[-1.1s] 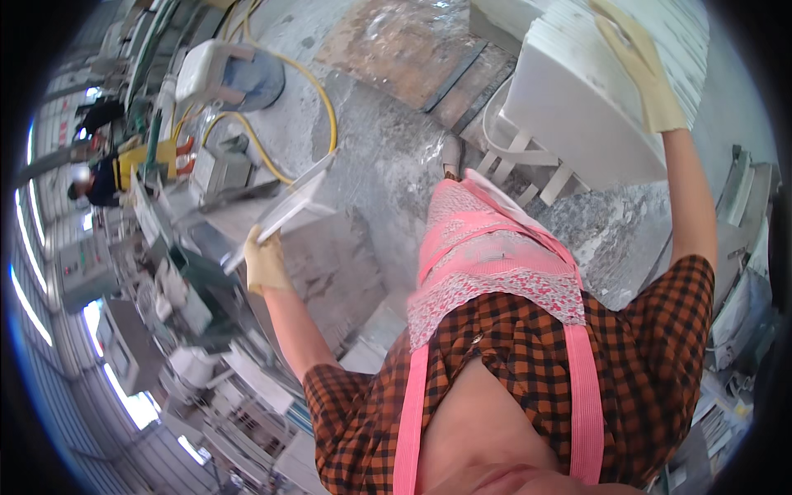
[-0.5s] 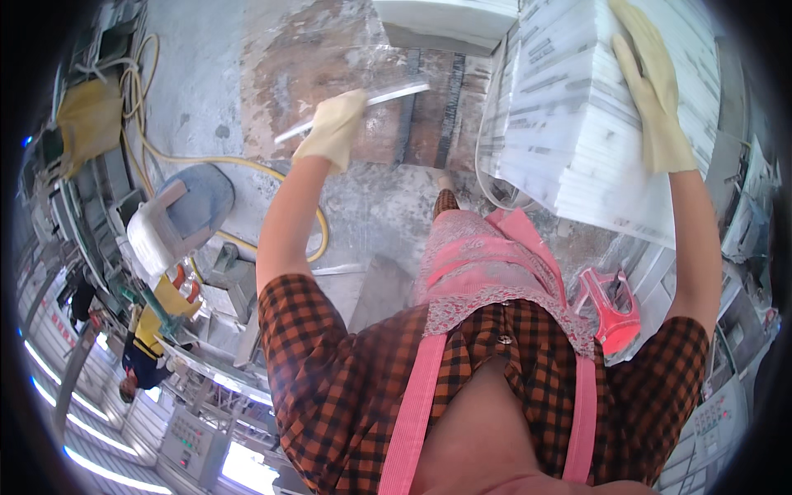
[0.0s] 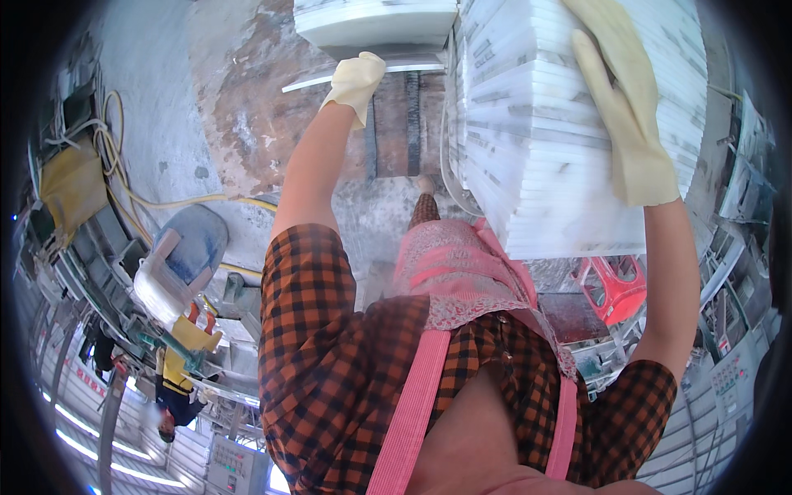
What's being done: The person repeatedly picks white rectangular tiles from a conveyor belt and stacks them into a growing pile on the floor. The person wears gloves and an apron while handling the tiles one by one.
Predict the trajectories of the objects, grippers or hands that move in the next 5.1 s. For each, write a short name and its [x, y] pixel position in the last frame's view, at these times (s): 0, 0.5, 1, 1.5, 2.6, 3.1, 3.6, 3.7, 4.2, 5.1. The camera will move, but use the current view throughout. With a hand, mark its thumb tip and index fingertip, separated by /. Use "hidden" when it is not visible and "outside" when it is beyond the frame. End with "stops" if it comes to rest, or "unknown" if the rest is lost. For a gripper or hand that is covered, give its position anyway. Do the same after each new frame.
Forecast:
white rectangular marble tile: [365, 72] [374, 57] [379, 46] [372, 66] [378, 45] [374, 47] [380, 80] [377, 78] [370, 56] [358, 47]
left hand: [369, 69]/[362, 73] [382, 49]/[379, 46] [284, 69]/[293, 67] [307, 61]/[316, 57] [333, 29]/[355, 44] [329, 42]/[346, 52] [353, 77]/[361, 78] [351, 74]/[359, 73] [339, 44]/[352, 49] [330, 189]/[332, 188]
right hand: [581, 39]/outside [579, 55]/[569, 11] [592, 59]/[578, 19] [629, 101]/[629, 60] [574, 49]/[558, 9] [562, 42]/[544, 2] [567, 39]/outside [568, 39]/outside [558, 36]/outside [532, 30]/outside

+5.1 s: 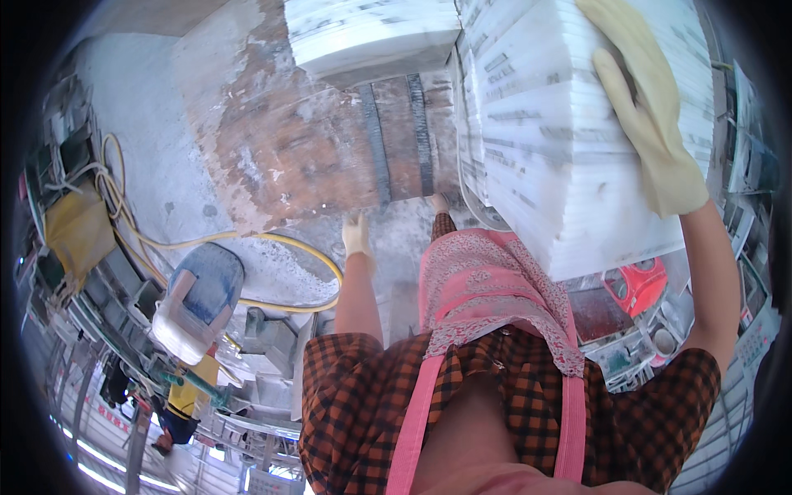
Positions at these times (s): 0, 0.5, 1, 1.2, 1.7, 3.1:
left hand: [361, 214]/[361, 214] [393, 323]/[391, 317] [496, 357]/[496, 356] [485, 383]/[485, 379] [500, 423]/[498, 423] [523, 423]/[514, 435]
right hand: [609, 58]/[592, 6] [596, 49]/outside [413, 328]/[384, 330] [448, 310]/[428, 311] [575, 272]/[574, 260] [602, 297]/[600, 290]

